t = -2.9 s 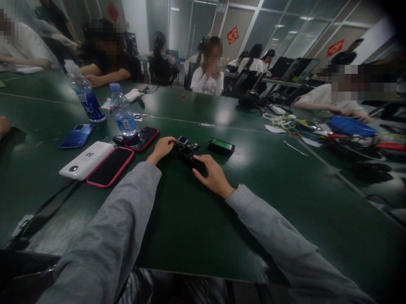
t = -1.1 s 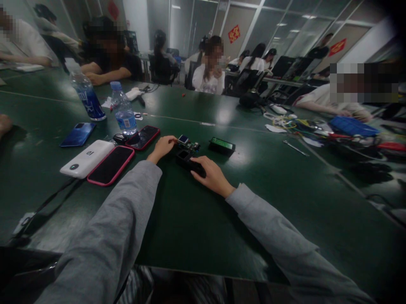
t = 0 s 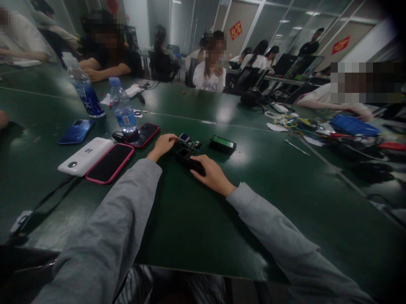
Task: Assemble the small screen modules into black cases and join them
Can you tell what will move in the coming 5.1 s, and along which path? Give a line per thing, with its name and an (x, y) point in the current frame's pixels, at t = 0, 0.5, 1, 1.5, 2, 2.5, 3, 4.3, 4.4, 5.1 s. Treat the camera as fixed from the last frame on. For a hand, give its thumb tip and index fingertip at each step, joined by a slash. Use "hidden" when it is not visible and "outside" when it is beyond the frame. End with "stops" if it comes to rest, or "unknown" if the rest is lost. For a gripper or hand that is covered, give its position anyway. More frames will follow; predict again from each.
black plastic case shell with screen opening: (190, 160) (190, 161) (190, 160) (190, 160) (190, 159) (190, 159) (189, 159) (190, 159) (189, 159) (204, 150)
right hand: (193, 172)/(191, 158) (193, 172)/(191, 158) (193, 171)/(191, 158) (193, 172)/(191, 158) (193, 172)/(190, 158) (193, 171)/(191, 158) (193, 171)/(191, 158) (193, 172)/(191, 158) (193, 171)/(191, 158) (206, 161)/(210, 147)

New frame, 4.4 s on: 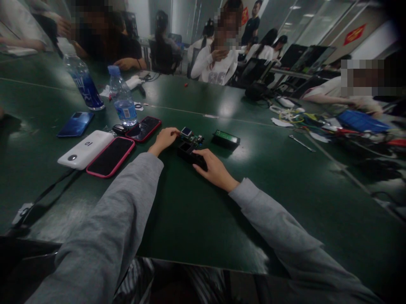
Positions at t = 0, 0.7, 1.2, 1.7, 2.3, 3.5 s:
black plastic case shell with screen opening: (192, 154) (207, 144) (216, 153) stops
right hand: (195, 166)/(194, 152) (210, 156)/(214, 141) (219, 163)/(220, 149) (233, 146)/(237, 138) (193, 142)/(199, 129) unknown

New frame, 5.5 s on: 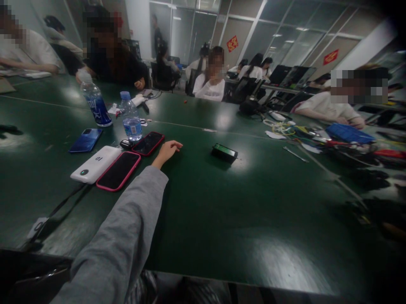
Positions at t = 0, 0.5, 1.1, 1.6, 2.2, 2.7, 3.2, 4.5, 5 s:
black case with fitted dark blue screen: hidden hidden (279, 189) (185, 155) stops

